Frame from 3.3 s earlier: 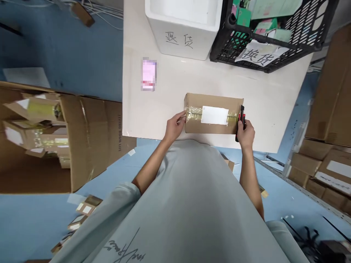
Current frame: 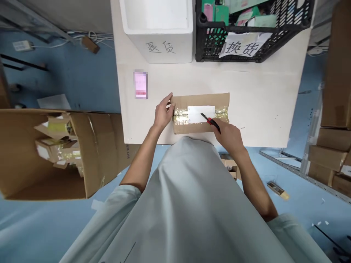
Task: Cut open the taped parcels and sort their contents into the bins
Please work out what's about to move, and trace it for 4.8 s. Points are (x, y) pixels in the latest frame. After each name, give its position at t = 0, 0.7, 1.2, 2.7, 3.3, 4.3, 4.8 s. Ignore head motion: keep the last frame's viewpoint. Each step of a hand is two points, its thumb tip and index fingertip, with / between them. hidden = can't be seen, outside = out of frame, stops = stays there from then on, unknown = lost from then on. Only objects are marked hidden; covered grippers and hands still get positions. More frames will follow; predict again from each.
long taped cardboard parcel: (200, 113) (202, 112) (205, 112) (207, 111) (196, 113) (184, 114) (179, 115)
red and black utility knife: (212, 122) (177, 113) (216, 110) (248, 104) (240, 115) (216, 117) (176, 129)
left hand: (176, 101)/(174, 94) (175, 98)/(174, 99) (177, 100)/(178, 100) (184, 99)/(178, 90) (172, 101)/(167, 93) (164, 119)/(161, 101) (158, 119)/(165, 107)
right hand: (214, 125)/(212, 123) (183, 114)/(186, 118) (215, 111)/(218, 112) (246, 106)/(239, 107) (240, 116)/(235, 113) (212, 121)/(211, 117) (173, 133)/(177, 122)

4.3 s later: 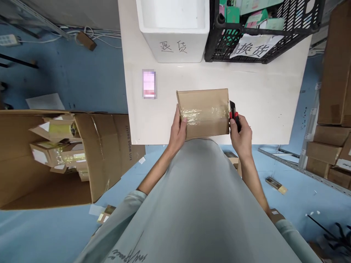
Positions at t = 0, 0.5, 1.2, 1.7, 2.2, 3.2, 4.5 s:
long taped cardboard parcel: (203, 113) (202, 114) (203, 116) (205, 118) (205, 117) (208, 122) (211, 126)
red and black utility knife: (235, 116) (197, 128) (190, 127) (198, 138) (184, 146) (198, 138) (245, 120)
left hand: (185, 118)/(181, 101) (182, 118)/(185, 107) (187, 100)/(184, 98) (186, 105)/(185, 96) (184, 108)/(183, 95) (192, 117)/(187, 102) (199, 121)/(188, 100)
right hand: (232, 119)/(228, 116) (195, 132)/(196, 121) (189, 129)/(191, 126) (196, 143)/(198, 133) (185, 148)/(185, 141) (202, 145)/(199, 132) (242, 119)/(243, 114)

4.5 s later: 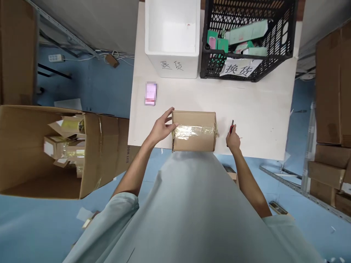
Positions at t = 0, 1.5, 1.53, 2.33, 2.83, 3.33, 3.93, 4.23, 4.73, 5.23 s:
long taped cardboard parcel: (194, 131) (203, 128) (203, 128) (185, 118) (189, 117) (190, 115) (190, 114) (190, 115) (191, 113) (181, 112)
red and black utility knife: (231, 129) hidden hidden (220, 131) stops
green product box with pink picture: hidden hidden hidden hidden (194, 122) (194, 122) (198, 122) (198, 123) (197, 120) (188, 101)
left hand: (181, 124)/(175, 107) (188, 124)/(192, 126) (189, 125)/(193, 126) (169, 121)/(166, 117) (169, 127)/(168, 125) (173, 139)/(173, 129) (193, 129)/(197, 121) (194, 130)/(196, 121) (192, 126)/(194, 116) (183, 106)/(179, 92)
right hand: (227, 128)/(230, 124) (239, 139)/(241, 135) (238, 140)/(239, 135) (210, 124)/(213, 122) (209, 120)/(212, 110) (201, 108)/(214, 96) (203, 107)/(216, 96) (204, 109)/(214, 97) (209, 109)/(215, 99) (200, 119)/(204, 104)

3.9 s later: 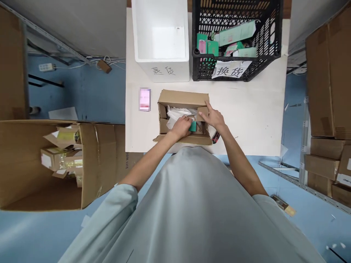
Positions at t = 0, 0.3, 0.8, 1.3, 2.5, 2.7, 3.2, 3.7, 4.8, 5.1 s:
green product box with pink picture: (193, 126) (194, 126) (192, 123) (182, 108) (182, 108) (182, 108) (191, 101) (191, 94) (200, 95) (198, 95)
left hand: (189, 133)/(193, 124) (190, 133)/(192, 124) (188, 129)/(190, 120) (176, 113)/(171, 99) (163, 50)/(177, 67) (161, 43)/(177, 63) (165, 61)/(176, 70) (174, 60)/(172, 64) (180, 58)/(183, 47) (181, 61)/(182, 55)
right hand: (197, 111)/(209, 99) (199, 113)/(208, 100) (203, 112)/(209, 102) (194, 124)/(197, 109) (184, 138)/(179, 115) (185, 137)/(180, 114) (200, 122)/(186, 116) (188, 127)/(205, 105) (211, 117)/(205, 117) (209, 119)/(205, 117)

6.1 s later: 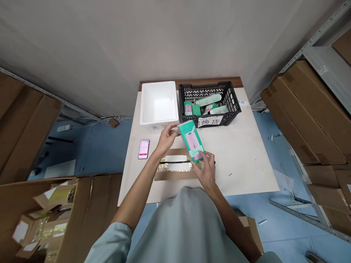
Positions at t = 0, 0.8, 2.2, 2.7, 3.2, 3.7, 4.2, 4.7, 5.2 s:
long taped cardboard parcel: (177, 164) (177, 164) (194, 218) outside outside outside hidden hidden hidden
green product box with pink picture: (192, 141) (196, 106) stops
left hand: (180, 131)/(180, 125) (174, 131)/(172, 124) (177, 215)/(178, 197) outside outside/(225, 256) (181, 209)/(180, 202) (163, 190)/(166, 184) (167, 188)/(170, 183) (181, 190)/(182, 185)
right hand: (193, 161)/(197, 152) (198, 132)/(199, 128) (215, 241)/(221, 227) outside outside (214, 221)/(214, 213) (189, 197)/(191, 193) (196, 208)/(197, 204) (209, 199)/(206, 197)

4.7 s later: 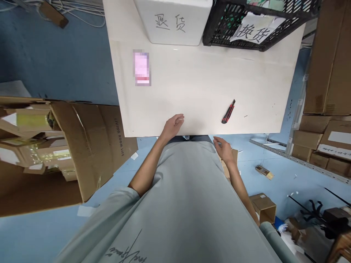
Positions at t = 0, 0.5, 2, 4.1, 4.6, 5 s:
small taped cardboard parcel: hidden hidden hidden (24, 156) outside outside
left hand: (183, 120)/(184, 115) (200, 124)/(198, 119) (173, 152)/(170, 144) unknown
right hand: (214, 140)/(212, 137) (229, 133)/(223, 132) (200, 131)/(197, 131) (41, 138)/(50, 126) outside/(13, 153) (47, 103)/(76, 104)

